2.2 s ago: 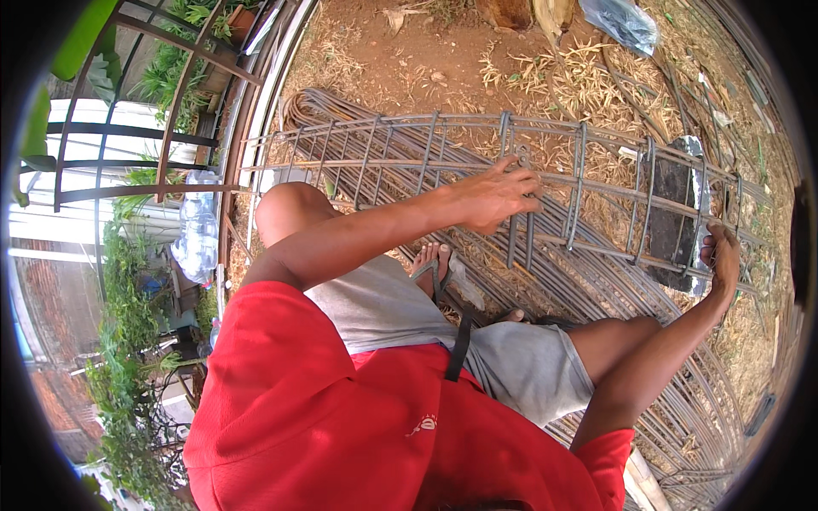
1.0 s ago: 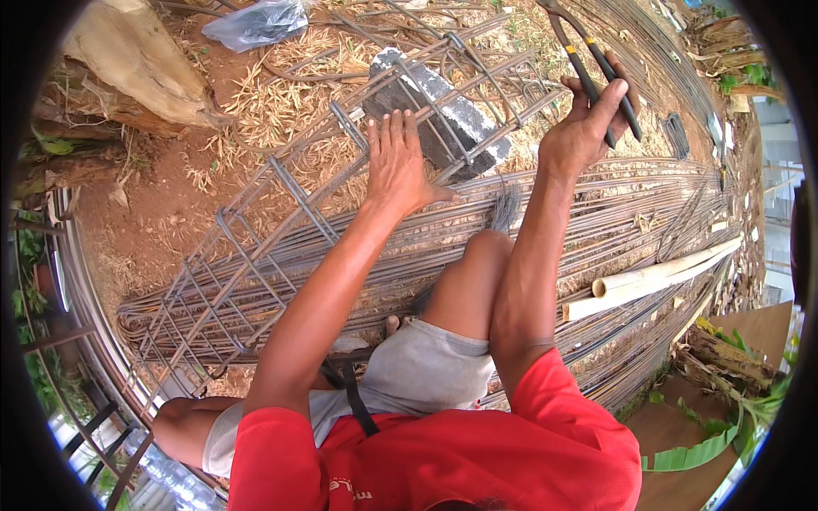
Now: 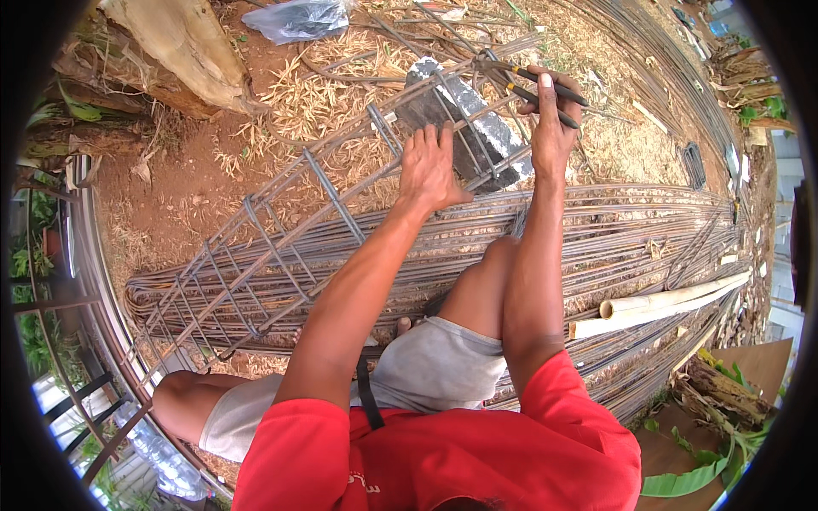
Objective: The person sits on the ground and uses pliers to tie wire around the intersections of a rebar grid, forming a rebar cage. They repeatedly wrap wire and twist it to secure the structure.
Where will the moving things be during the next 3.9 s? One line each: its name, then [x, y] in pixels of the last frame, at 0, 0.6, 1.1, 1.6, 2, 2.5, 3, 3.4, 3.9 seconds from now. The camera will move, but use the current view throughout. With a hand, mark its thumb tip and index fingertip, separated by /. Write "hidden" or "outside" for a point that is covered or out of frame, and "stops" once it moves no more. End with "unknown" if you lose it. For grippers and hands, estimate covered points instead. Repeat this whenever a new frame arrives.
black-handled pliers with yellow bands: [528, 86] [528, 106] [525, 111] [517, 111] [524, 111] [528, 114] [528, 111] [526, 114] [524, 107]
right hand: [532, 74]/[531, 74] [552, 93]/[560, 63] [531, 112]/[539, 64] [519, 120]/[519, 71] [542, 116]/[548, 73] [553, 115]/[556, 77] [557, 118]/[563, 80] [550, 125]/[545, 89] [564, 90]/[564, 77]

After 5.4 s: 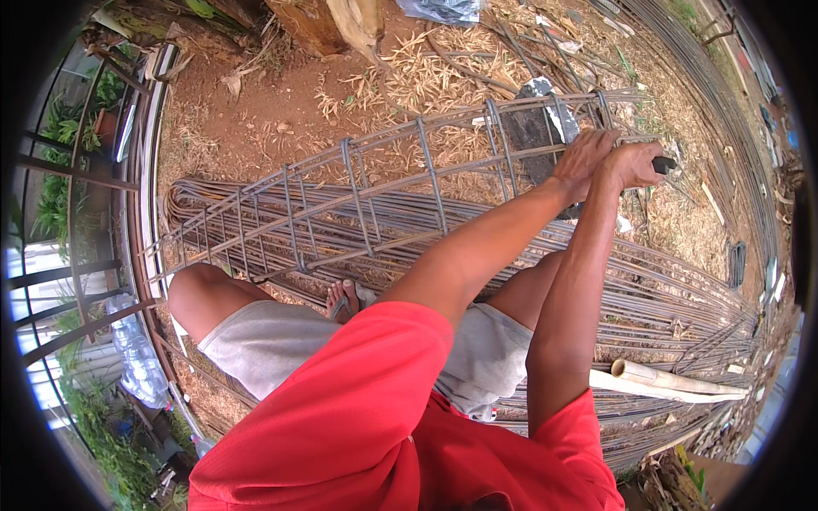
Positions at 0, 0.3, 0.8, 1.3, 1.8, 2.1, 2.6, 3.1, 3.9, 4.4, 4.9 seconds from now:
black-handled pliers with yellow bands: [657, 164] [628, 149] [632, 149] [631, 129] [641, 166] [566, 199] [353, 208] [354, 259] [395, 217] [370, 224] [309, 249]
left hand: [619, 175]/[617, 140] [623, 163]/[617, 153] [637, 165]/[627, 139] [637, 161]/[640, 136] [631, 187]/[627, 171] [557, 203]/[564, 192] [335, 211]/[342, 194] [333, 264]/[337, 246] [358, 200]/[359, 186] [278, 191]/[280, 186] [242, 223]/[247, 218]
right hand: [658, 143]/[649, 148] [652, 121]/[639, 134] [683, 132]/[670, 137] [675, 87]/[642, 110] [690, 162]/[667, 171] [637, 227]/[607, 202] [376, 233]/[369, 241] [372, 262]/[374, 265] [405, 209]/[397, 211] [379, 209]/[369, 209] [295, 215]/[292, 193]

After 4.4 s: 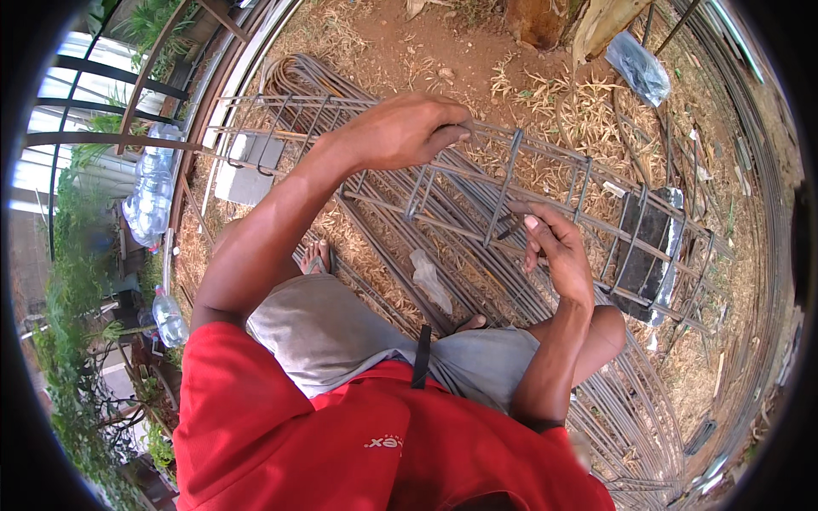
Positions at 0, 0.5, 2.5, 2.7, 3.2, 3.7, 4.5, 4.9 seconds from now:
black-handled pliers with yellow bands: [514, 222] [517, 241] [544, 236] stops
left hand: [464, 138]/[460, 132] [388, 137]/[392, 135] [323, 155]/[319, 146] [319, 154]/[314, 146] [319, 149]/[317, 146] [320, 138]/[321, 137] [316, 145]/[322, 139] [311, 143]/[319, 136]
right hand: [531, 215]/[518, 208] [454, 168]/[462, 146] [352, 131]/[351, 128] [349, 129]/[352, 127] [343, 123]/[352, 123] [313, 146]/[315, 153] [320, 138]/[329, 127] [320, 136]/[326, 129]

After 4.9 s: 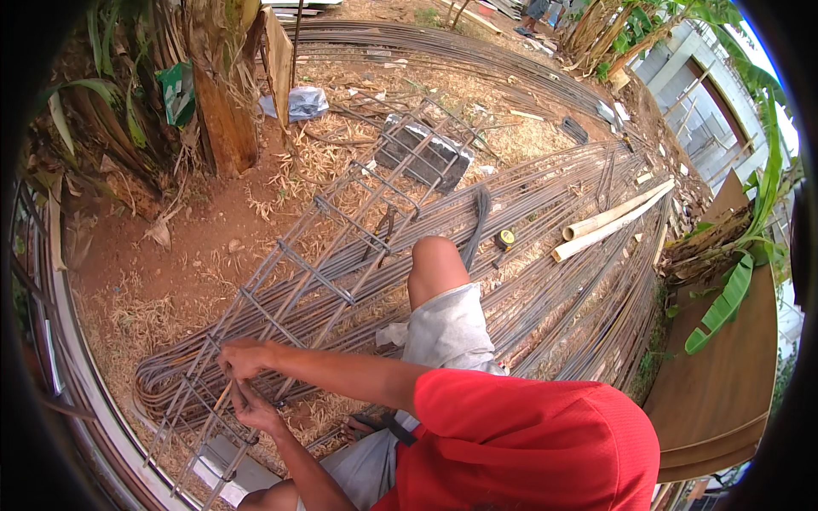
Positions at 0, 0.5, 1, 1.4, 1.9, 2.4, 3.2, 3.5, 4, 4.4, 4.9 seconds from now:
black-handled pliers with yellow bands: [381, 231] [381, 231] [381, 231] [381, 231] [381, 231] [381, 231] [397, 242] [394, 237] [404, 291] [434, 211] [263, 345]
left hand: [241, 384]/[236, 376] [228, 381]/[227, 374] [234, 387]/[229, 386] [250, 380]/[231, 382] [249, 379]/[232, 387] [249, 376]/[230, 381] [253, 372]/[236, 369] [255, 371]/[236, 366] [255, 370]/[234, 368] stops
right hand: [236, 377]/[231, 370] [247, 378]/[246, 370] [235, 377]/[237, 374] [287, 293]/[295, 295] [415, 230]/[411, 228] [389, 226]/[389, 227] [401, 238]/[396, 225] [395, 230]/[391, 218] [398, 273]/[395, 269] [433, 210]/[427, 181] [273, 344]/[261, 353]

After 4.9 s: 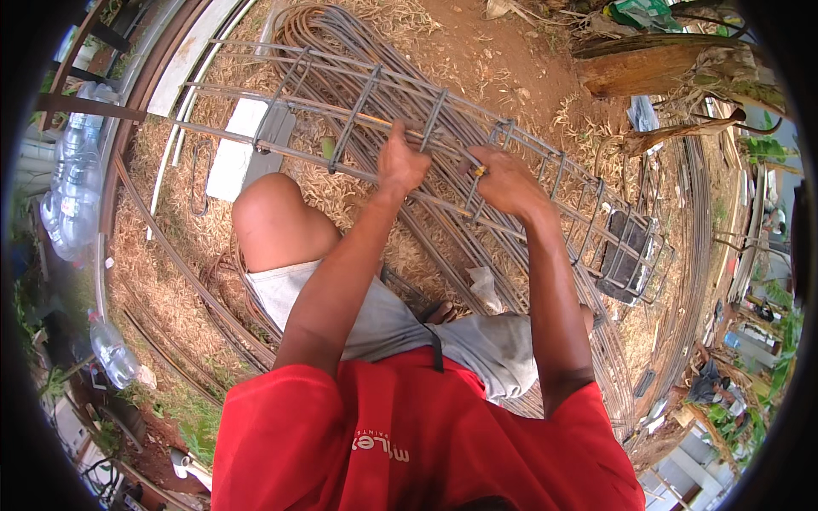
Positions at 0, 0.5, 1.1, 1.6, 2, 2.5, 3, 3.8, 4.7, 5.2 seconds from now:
black-handled pliers with yellow bands: [481, 169] [470, 144] [480, 158] [476, 143] [473, 168] [484, 164] [491, 84] [479, 91] [487, 94] [479, 105]
left hand: [427, 152]/[415, 130] [433, 155]/[420, 132] [433, 153]/[422, 133] [432, 152]/[422, 135] [435, 156]/[424, 137] [447, 165]/[436, 125] [488, 103]/[487, 85] [480, 127]/[488, 118] [496, 119]/[497, 95] [501, 111]/[479, 101]
right hand: [492, 183]/[467, 166] [474, 150]/[471, 144] [470, 160]/[472, 136] [458, 151]/[479, 154] [463, 180]/[476, 176] [494, 198]/[498, 162] [483, 43]/[513, 47] [507, 32]/[519, 25] [524, 43]/[506, 63] [535, 60]/[511, 84]

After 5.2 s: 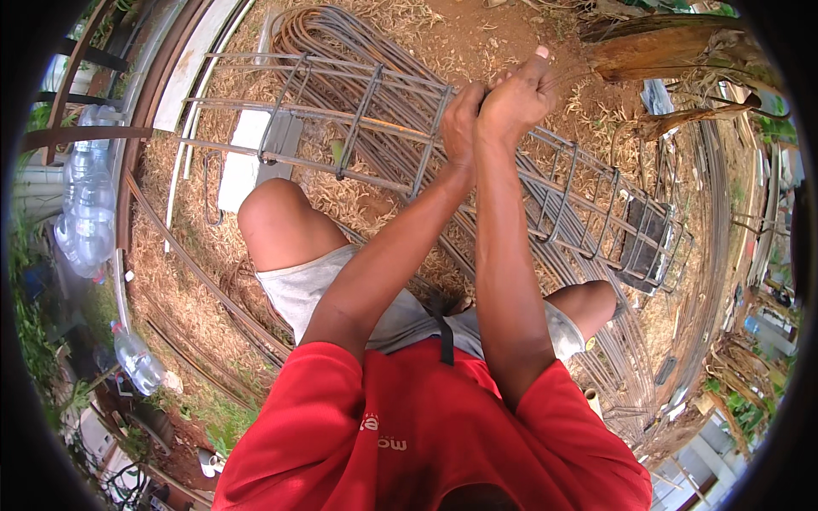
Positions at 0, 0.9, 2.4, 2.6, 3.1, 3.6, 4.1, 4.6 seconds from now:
black-handled pliers with yellow bands: [486, 102] [514, 118] [588, 205] [581, 207] [583, 200] [604, 241] [509, 195] [369, 123]
left hand: [509, 106]/[486, 97] [517, 136]/[504, 113] [463, 171]/[459, 175] [466, 180]/[461, 183] [477, 177]/[470, 181] [502, 191]/[494, 194] [489, 201]/[476, 186] [324, 125]/[331, 118]
right hand: [541, 52]/[517, 80] [569, 76]/[553, 99] [591, 198]/[609, 194] [568, 207]/[591, 190] [570, 204]/[597, 186] [595, 222]/[603, 207] [506, 195]/[502, 185] [363, 117]/[357, 113]

